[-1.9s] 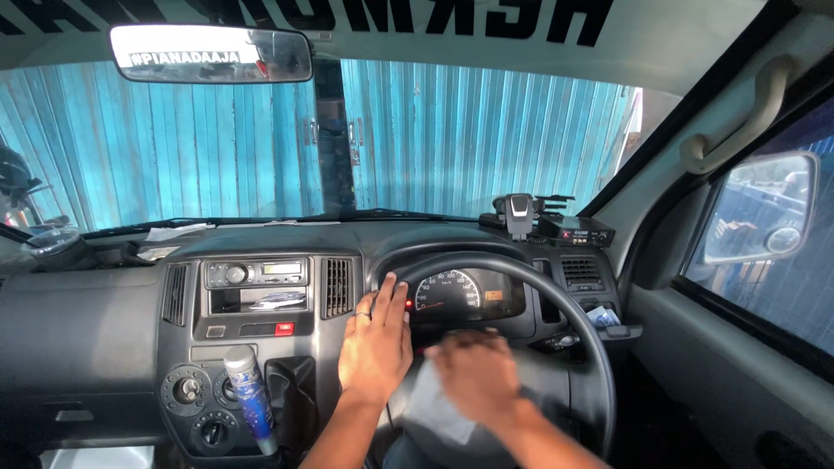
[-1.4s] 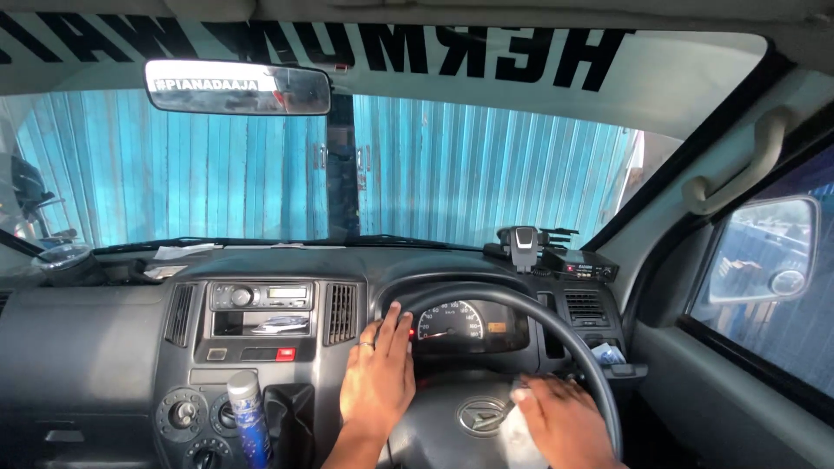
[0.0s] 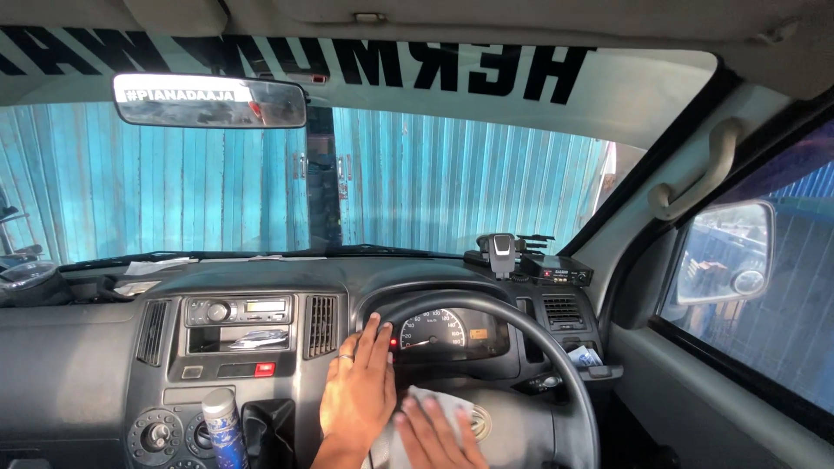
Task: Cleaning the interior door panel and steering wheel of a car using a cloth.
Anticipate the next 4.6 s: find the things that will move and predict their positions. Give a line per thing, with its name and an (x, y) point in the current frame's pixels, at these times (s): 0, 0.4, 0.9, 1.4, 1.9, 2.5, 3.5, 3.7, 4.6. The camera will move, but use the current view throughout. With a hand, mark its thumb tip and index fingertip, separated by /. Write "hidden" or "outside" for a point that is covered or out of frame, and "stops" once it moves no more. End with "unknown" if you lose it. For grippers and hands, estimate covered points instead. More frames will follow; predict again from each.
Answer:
white wiping cloth: (420, 423) (526, 423) (398, 438) (473, 429) (407, 423) (463, 421) (431, 427) (394, 439) (462, 404)
right hand: (403, 451)/(410, 406) (510, 447)/(517, 403) (404, 413)/(422, 386) (467, 406)/(480, 372) (394, 433)/(404, 396) (469, 402)/(483, 374) (442, 398)/(458, 383) (399, 431)/(409, 394) (455, 432)/(461, 378)

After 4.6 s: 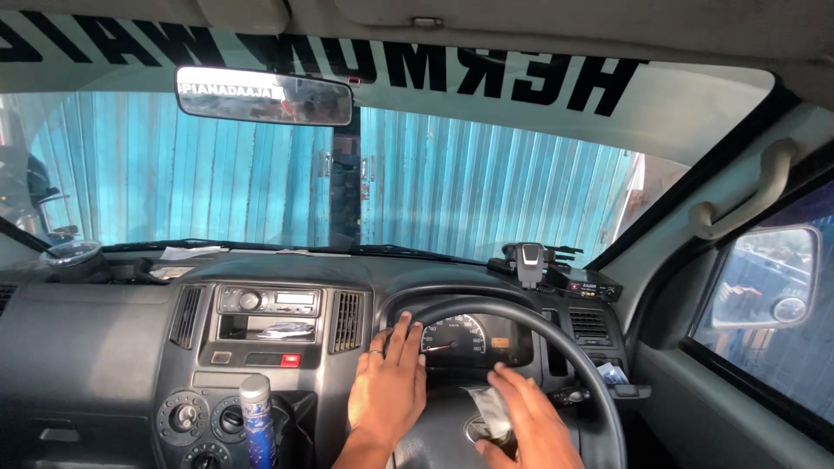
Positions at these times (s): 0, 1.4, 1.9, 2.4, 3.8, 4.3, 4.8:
white wiping cloth: (491, 409) (497, 413) (528, 415) (458, 435) (489, 418) (477, 442) (475, 447)
right hand: (483, 437)/(492, 383) (435, 433)/(438, 399) (525, 422)/(538, 384) (431, 451)/(432, 438) (497, 451)/(479, 423) (479, 447)/(478, 434) (489, 459)/(473, 433)

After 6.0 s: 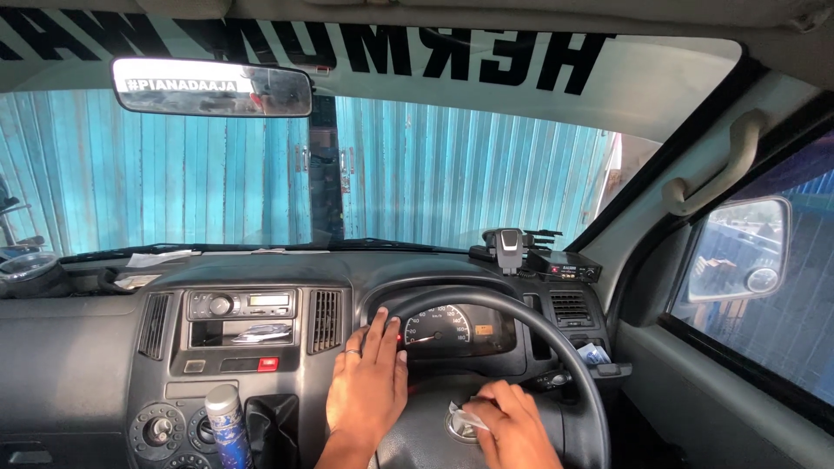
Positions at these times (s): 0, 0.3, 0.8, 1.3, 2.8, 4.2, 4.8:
white wiping cloth: (468, 417) (473, 417) (472, 412) (470, 411) hidden (441, 432) (440, 430)
right hand: (482, 431)/(469, 408) (494, 431)/(478, 411) (484, 422)/(468, 387) (489, 417)/(474, 390) (479, 419)/(460, 399) (463, 427)/(445, 419) (465, 429)/(447, 418)

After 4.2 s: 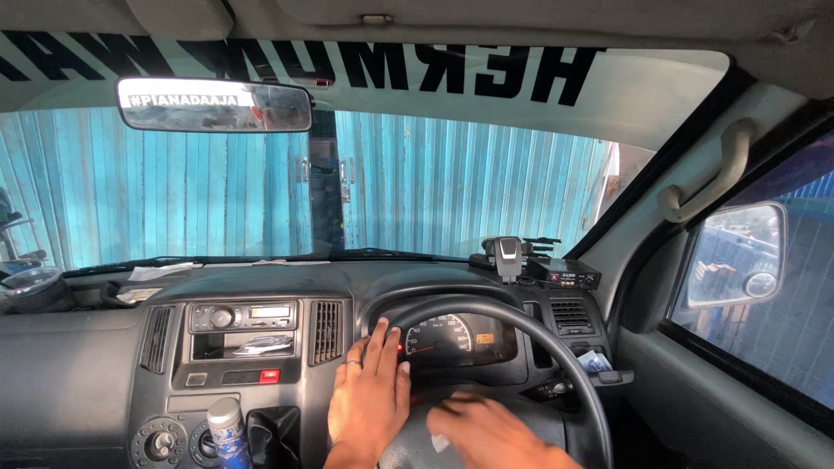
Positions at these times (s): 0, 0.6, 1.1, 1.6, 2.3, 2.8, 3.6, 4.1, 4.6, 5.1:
white wiping cloth: (440, 442) (440, 440) (449, 422) (504, 427) (503, 439) (463, 446) (460, 447) (441, 434) (521, 411) (501, 428)
right hand: (463, 437)/(444, 429) (465, 439)/(447, 428) (464, 423)/(458, 413) (506, 435)/(498, 417) (513, 446)/(503, 436) (477, 460)/(476, 454) (470, 459)/(470, 450) (455, 446)/(450, 434) (519, 417)/(504, 388) (511, 432)/(499, 416)

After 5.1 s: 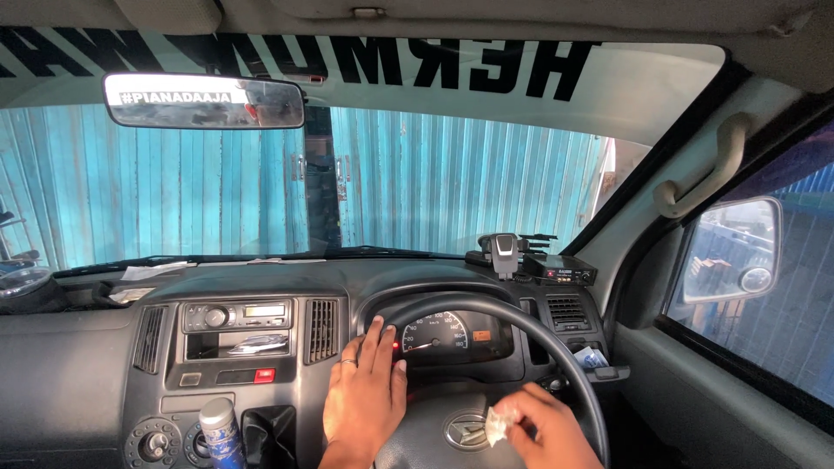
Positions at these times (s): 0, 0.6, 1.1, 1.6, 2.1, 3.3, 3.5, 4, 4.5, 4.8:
white wiping cloth: (498, 425) (494, 449) (470, 449) (478, 455) hidden (479, 442) hidden hidden hidden hidden
right hand: (508, 428)/(496, 412) (501, 454)/(489, 438) (487, 454)/(466, 432) (484, 459)/(473, 448) (499, 454)/(487, 435) (491, 447)/(481, 438) (493, 447)/(487, 437) (482, 449)/(462, 434) (486, 445)/(466, 428) (489, 443)/(473, 426)

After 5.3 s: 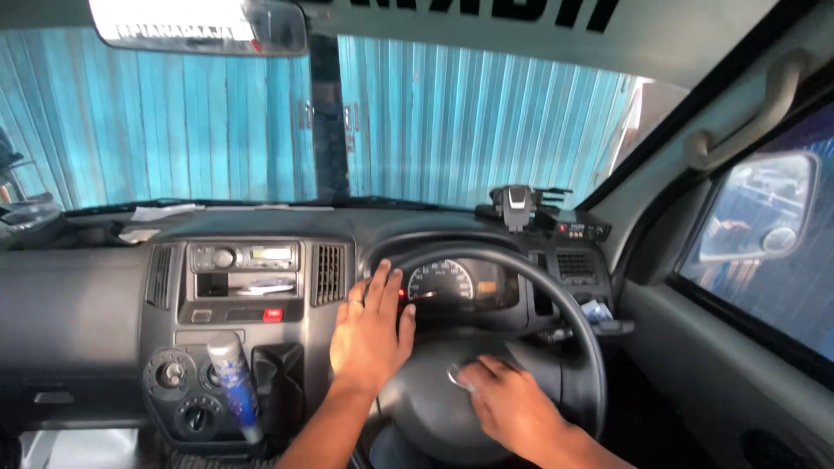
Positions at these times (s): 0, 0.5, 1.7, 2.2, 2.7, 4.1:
white wiping cloth: (464, 379) (466, 384) hidden (472, 388) (492, 359) (459, 362)
right hand: (481, 394)/(469, 376) (475, 392)/(465, 376) (481, 383)/(473, 371) (479, 390)/(468, 374) (482, 362)/(480, 357) (469, 356)/(459, 348)

